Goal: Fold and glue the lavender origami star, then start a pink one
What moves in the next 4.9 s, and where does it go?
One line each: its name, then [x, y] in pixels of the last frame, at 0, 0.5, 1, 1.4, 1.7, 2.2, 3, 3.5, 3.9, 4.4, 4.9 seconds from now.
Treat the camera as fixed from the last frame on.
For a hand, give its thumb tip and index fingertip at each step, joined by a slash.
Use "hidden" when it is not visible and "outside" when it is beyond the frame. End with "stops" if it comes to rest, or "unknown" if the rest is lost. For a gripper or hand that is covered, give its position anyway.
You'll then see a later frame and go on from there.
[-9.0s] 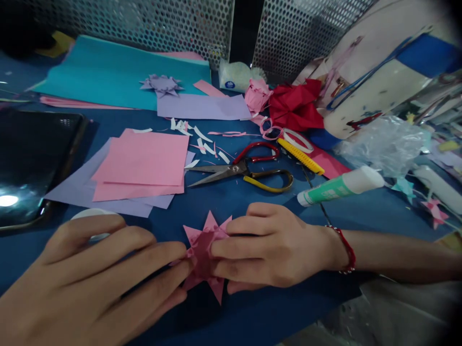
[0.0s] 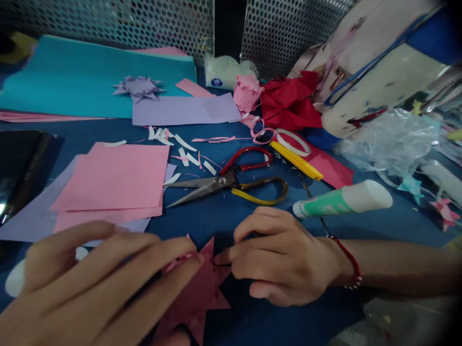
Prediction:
pink origami star: [192, 286] [193, 290] [201, 276] [211, 267] [209, 266] [208, 270] [209, 307] [224, 319] [231, 319] [230, 316] [229, 322]
right hand: [254, 309]/[234, 279] [235, 269]/[219, 274] [238, 263]/[217, 266] [243, 234]/[232, 246] [240, 235]/[227, 245] [228, 239]/[225, 240] [225, 257]/[231, 257] [215, 280]/[224, 280] [216, 293]/[235, 280] [216, 297]/[237, 282] [218, 313]/[242, 291]

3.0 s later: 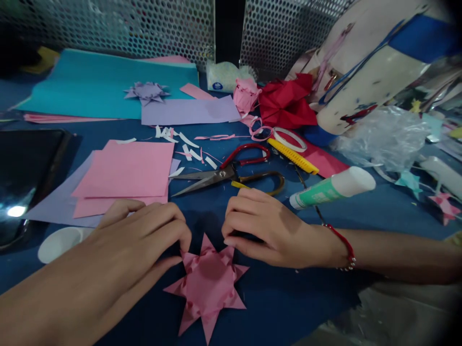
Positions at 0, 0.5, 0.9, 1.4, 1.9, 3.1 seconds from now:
pink origami star: [209, 283] [222, 292] [229, 294] [228, 292] [227, 296] [223, 283]
left hand: [172, 239]/[181, 250] [191, 249]/[194, 248] [205, 256]/[193, 260] [201, 259]/[191, 260] [203, 260]/[199, 266] [217, 244]/[203, 244]
right hand: [224, 239]/[230, 242] [214, 256]/[223, 259] [214, 265]/[233, 260] [215, 268]/[235, 262] [217, 284]/[239, 268] [216, 286]/[222, 252]

